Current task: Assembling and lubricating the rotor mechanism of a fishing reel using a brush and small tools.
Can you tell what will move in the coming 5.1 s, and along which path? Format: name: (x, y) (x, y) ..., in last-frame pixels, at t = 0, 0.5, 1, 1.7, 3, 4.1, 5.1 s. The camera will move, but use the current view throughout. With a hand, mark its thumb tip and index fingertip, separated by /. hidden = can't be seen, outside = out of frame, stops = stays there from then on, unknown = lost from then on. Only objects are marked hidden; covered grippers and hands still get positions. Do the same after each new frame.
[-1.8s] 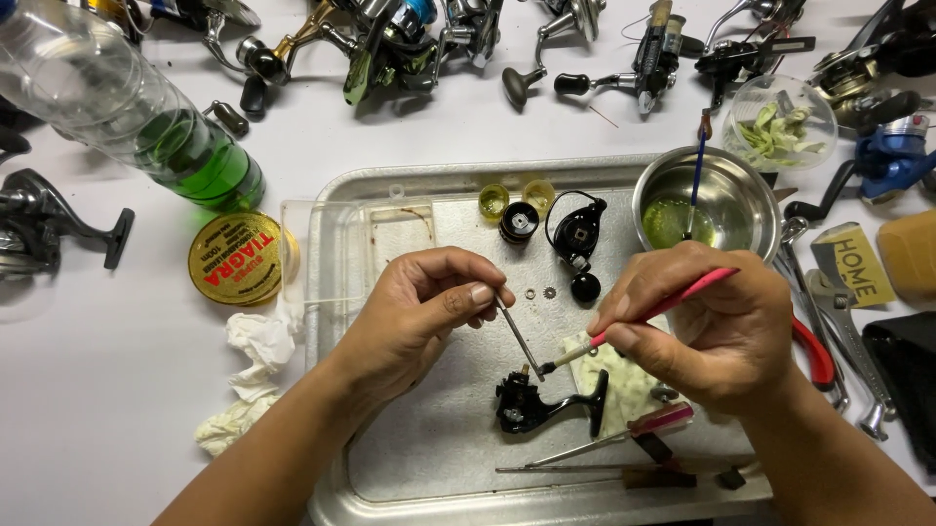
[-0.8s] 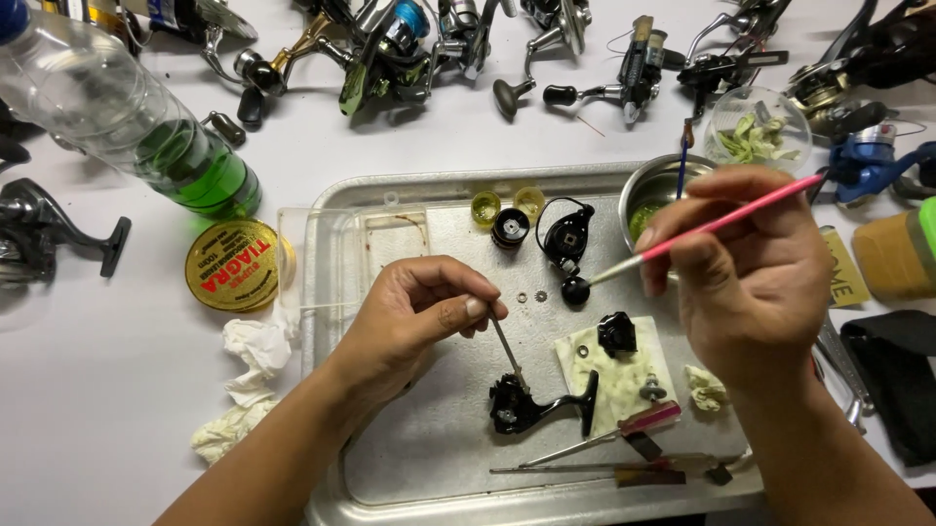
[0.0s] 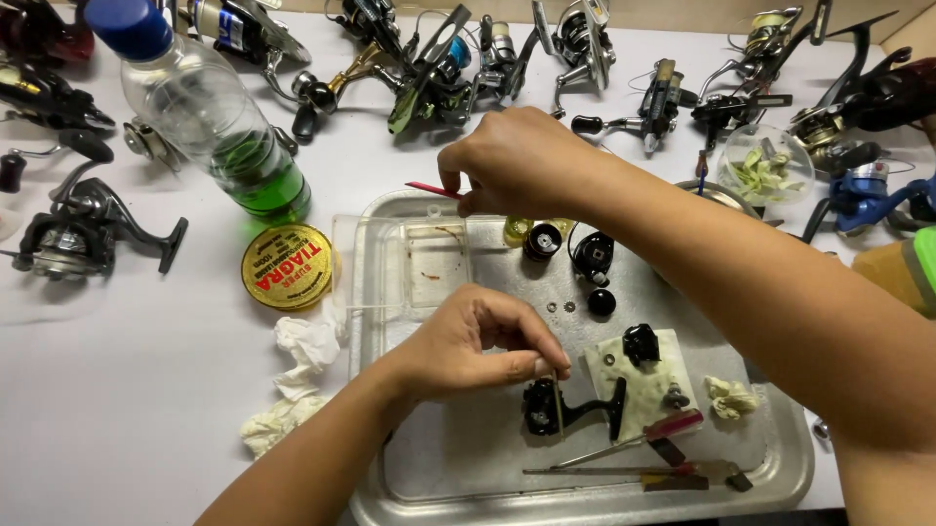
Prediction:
pink-handled brush: (446, 193) (452, 206) (473, 212) stops
thin metal reel shaft: (559, 400) (557, 397) (543, 356) (541, 333) (539, 330) (544, 348) (586, 294)
black reel body with foot: (547, 409) (547, 409) (547, 409) (544, 408) (559, 418) (556, 424) (563, 367)
left hand: (557, 367)/(569, 358) (554, 360)/(566, 351) (532, 319)/(540, 310) (527, 295)/(532, 285) (527, 292)/(530, 279) (536, 308)/(537, 299) (552, 329)/(570, 327)
right hand: (465, 207)/(460, 190) (471, 220)/(469, 203) (511, 184)/(505, 177) (578, 413)/(585, 397) (618, 384)/(594, 381) (611, 389)/(593, 386) (605, 358)/(607, 341)

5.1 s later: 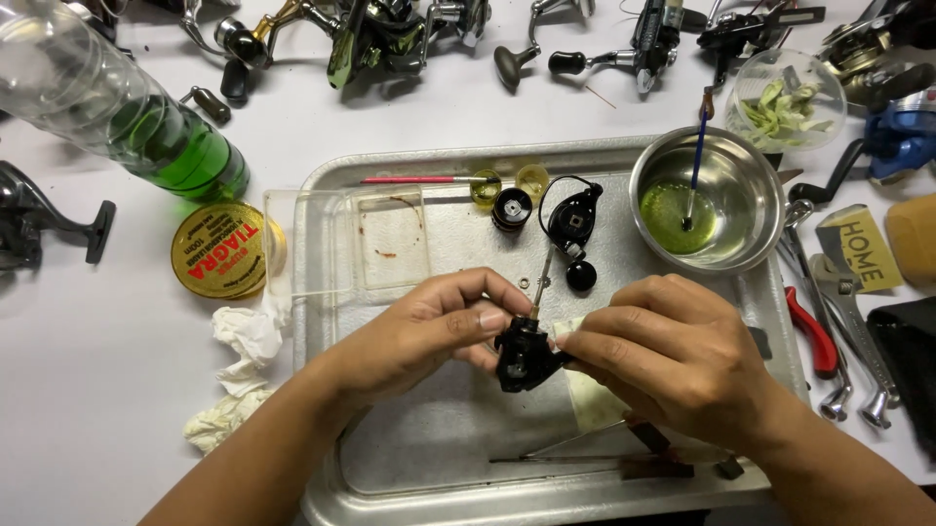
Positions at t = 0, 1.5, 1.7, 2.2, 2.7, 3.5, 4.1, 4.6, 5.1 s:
thin metal reel shaft: (544, 278) (578, 341) (577, 342) (576, 345) (572, 344) (569, 347) (480, 210) (407, 167) (426, 185)
black reel body with foot: (525, 357) (532, 391) (532, 392) (531, 392) (529, 384) (525, 383) (486, 273) (444, 225) (458, 248)
tiny screw: hidden hidden hidden hidden hidden hidden hidden (484, 304) (509, 320)
left hand: (503, 320)/(530, 313) (519, 371)/(543, 379) (517, 369)/(541, 378) (518, 371)/(547, 376) (512, 408)/(541, 368) (503, 400)/(538, 368) (468, 305)/(481, 258) (444, 268)/(429, 213) (459, 295)/(442, 234)
right hand: (562, 355)/(564, 336) (594, 321)/(594, 324) (593, 321)/(596, 327) (593, 329)/(594, 335) (585, 329)/(592, 337) (584, 335)/(582, 332) (621, 284)/(621, 288) (508, 316)/(513, 313) (492, 301)/(509, 298)

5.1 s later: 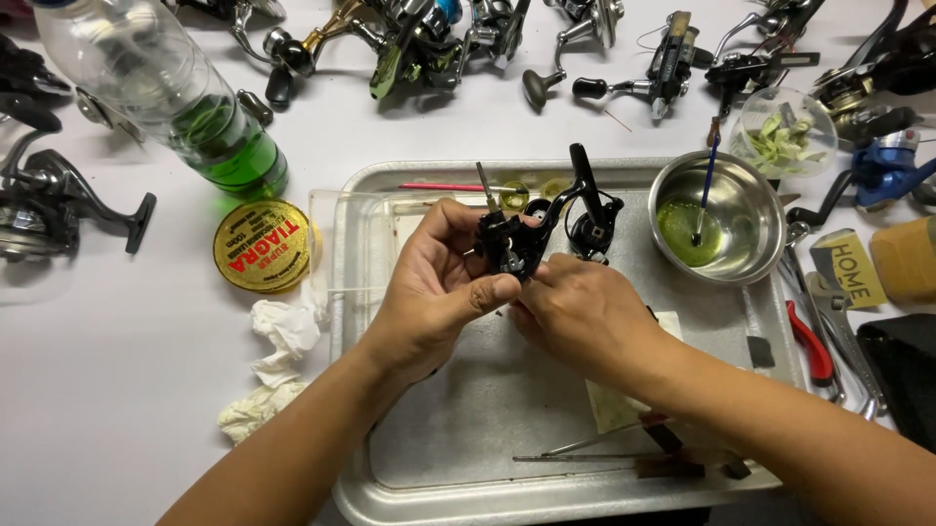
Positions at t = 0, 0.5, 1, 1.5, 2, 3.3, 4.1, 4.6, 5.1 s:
thin metal reel shaft: (486, 187) (528, 227) (535, 244) (533, 241) (530, 239) (518, 223) (519, 222) (525, 229) (534, 242)
black reel body with foot: (512, 245) (543, 284) (547, 299) (544, 298) (541, 295) (534, 280) (534, 281) (537, 290) (543, 297)
long red-handled screwdriver: (619, 457) (619, 457) (619, 457) (619, 457) (619, 457) (619, 457) (619, 457) (624, 465) (728, 406)
tiny screw: (547, 317) (591, 335) (562, 316) (558, 316) (553, 311) hidden hidden hidden hidden
left hand: (513, 287)/(494, 233) (546, 334)/(517, 268) (557, 353)/(522, 283) (557, 353)/(519, 284) (557, 348)/(519, 283) (544, 323)/(498, 265) (540, 324)/(500, 268) (546, 332)/(507, 273) (552, 335)/(517, 285)
right hand: (518, 302)/(535, 300) (601, 339)/(594, 343) (571, 321)/(564, 317) (566, 321)/(564, 319) (561, 320)/(562, 311) (655, 319)/(664, 298) (710, 435)/(727, 432) (707, 460)/(712, 455) (837, 442)/(832, 410)

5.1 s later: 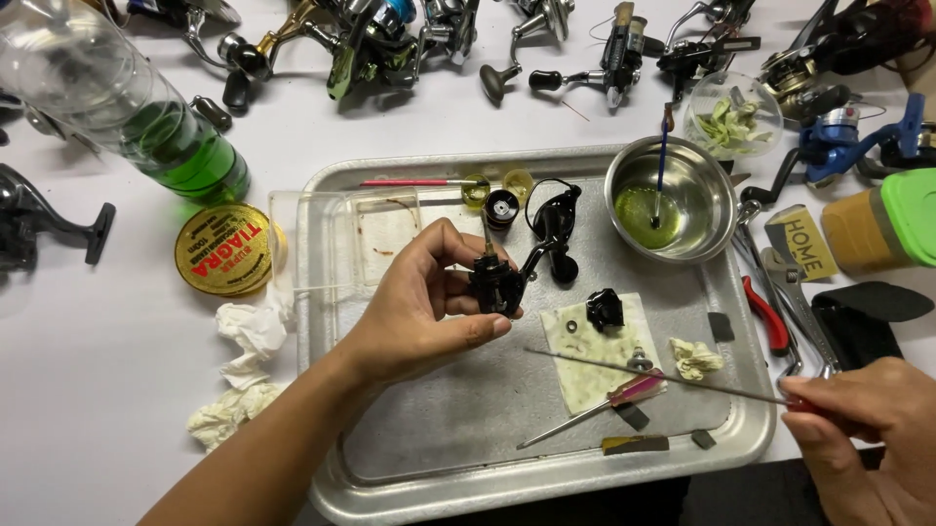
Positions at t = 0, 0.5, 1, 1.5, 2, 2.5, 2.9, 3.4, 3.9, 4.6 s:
thin metal reel shaft: (486, 232) (494, 237) (495, 238) (497, 241) (502, 245) (515, 255) (510, 251) (516, 255) (512, 256) (506, 246)
long red-handled screwdriver: (687, 383) (672, 363) (671, 363) (670, 361) (672, 360) (671, 356) (666, 343) (665, 346) (667, 339) (665, 338)
left hand: (507, 322)/(472, 276) (507, 331)/(477, 279) (509, 332)/(480, 280) (509, 335)/(480, 281) (515, 337)/(485, 283) (523, 347)/(488, 290) (520, 337)/(486, 286) (523, 342)/(490, 291) (523, 337)/(490, 288) (524, 332)/(487, 283)
right hand: (788, 409)/(784, 380) (753, 405)/(760, 367) (748, 405)/(758, 362) (750, 406)/(761, 358) (753, 400)/(754, 348) (746, 379)/(734, 356) (716, 367)/(753, 354) (729, 363)/(709, 340) (726, 359)/(726, 342) (731, 356)/(713, 348)

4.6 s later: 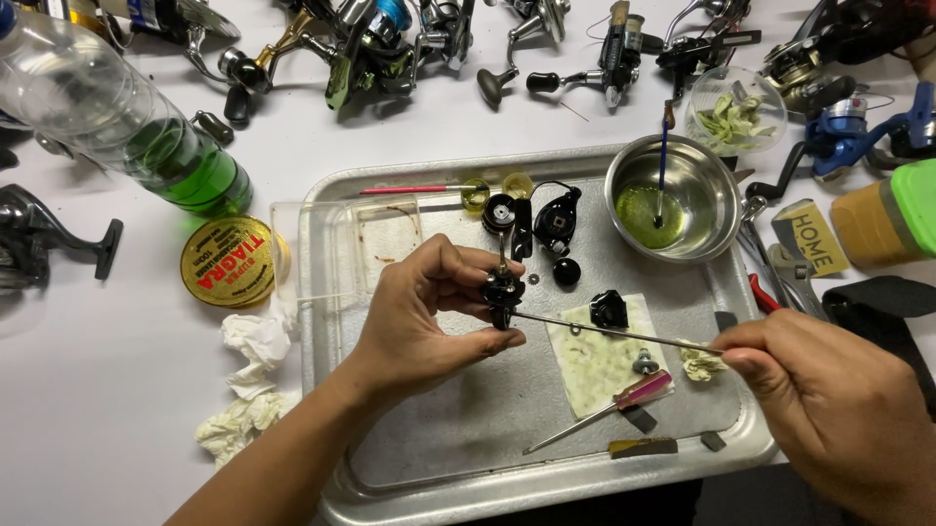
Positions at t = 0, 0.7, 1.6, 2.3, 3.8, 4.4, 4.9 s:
pink-handled brush: (423, 188) (423, 188) (423, 188) (409, 189) (574, 118) (612, 326) (566, 349)
thin metal reel shaft: (502, 251) (518, 266) (272, 147) (275, 143) (342, 161) (436, 213) (439, 215)
black reel body with foot: (503, 295) (513, 311) (325, 192) (337, 197) (391, 222) (460, 284) (462, 283)
long red-handled screwdriver: (664, 340) (667, 355) (588, 442) (580, 443) stops
left hand: (521, 337)/(483, 289) (525, 366)/(484, 312) (328, 220)/(297, 212) (339, 240)/(312, 206) (392, 269)/(352, 224) (450, 335)/(419, 270) (457, 333)/(420, 268)
right hand: (733, 357)/(716, 348) (717, 378)/(706, 346) (607, 420)/(614, 401) (422, 180)/(438, 196) (563, 122)/(572, 119) (563, 325)/(593, 305) (527, 339)/(546, 332)

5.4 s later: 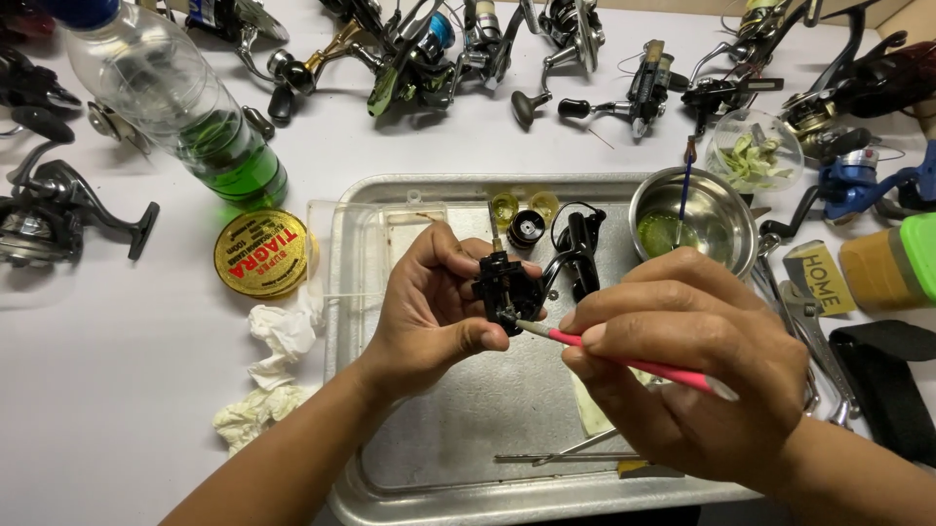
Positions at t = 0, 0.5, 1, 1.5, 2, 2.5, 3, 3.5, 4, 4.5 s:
pink-handled brush: (622, 357) (647, 341) (660, 162) (671, 168) (682, 175) (692, 181) (667, 319) (668, 340) (636, 353) (654, 321)
thin metal reel shaft: (494, 228) (508, 235) (363, 165) (367, 164) (375, 165) (446, 180) (503, 226) (507, 230) (508, 231) (511, 236)
black reel body with foot: (507, 292) (516, 300) (411, 207) (414, 207) (419, 208) (475, 232) (514, 292) (517, 296) (519, 298) (522, 303)
left hand: (499, 341)/(466, 276) (507, 346)/(472, 283) (428, 236)/(373, 230) (431, 235)/(377, 226) (438, 238)/(382, 224) (487, 270)/(440, 233) (509, 339)/(468, 278) (512, 339)/(468, 280) (516, 346)/(470, 282) (519, 352)/(476, 286)
right hand: (576, 348)/(594, 342) (594, 334)/(618, 332) (637, 162)/(655, 158) (514, 197)/(511, 185) (520, 183)/(520, 176) (670, 193)/(690, 178) (630, 324)/(649, 313) (638, 340)/(649, 339) (595, 350)/(602, 350) (614, 322)/(618, 319)

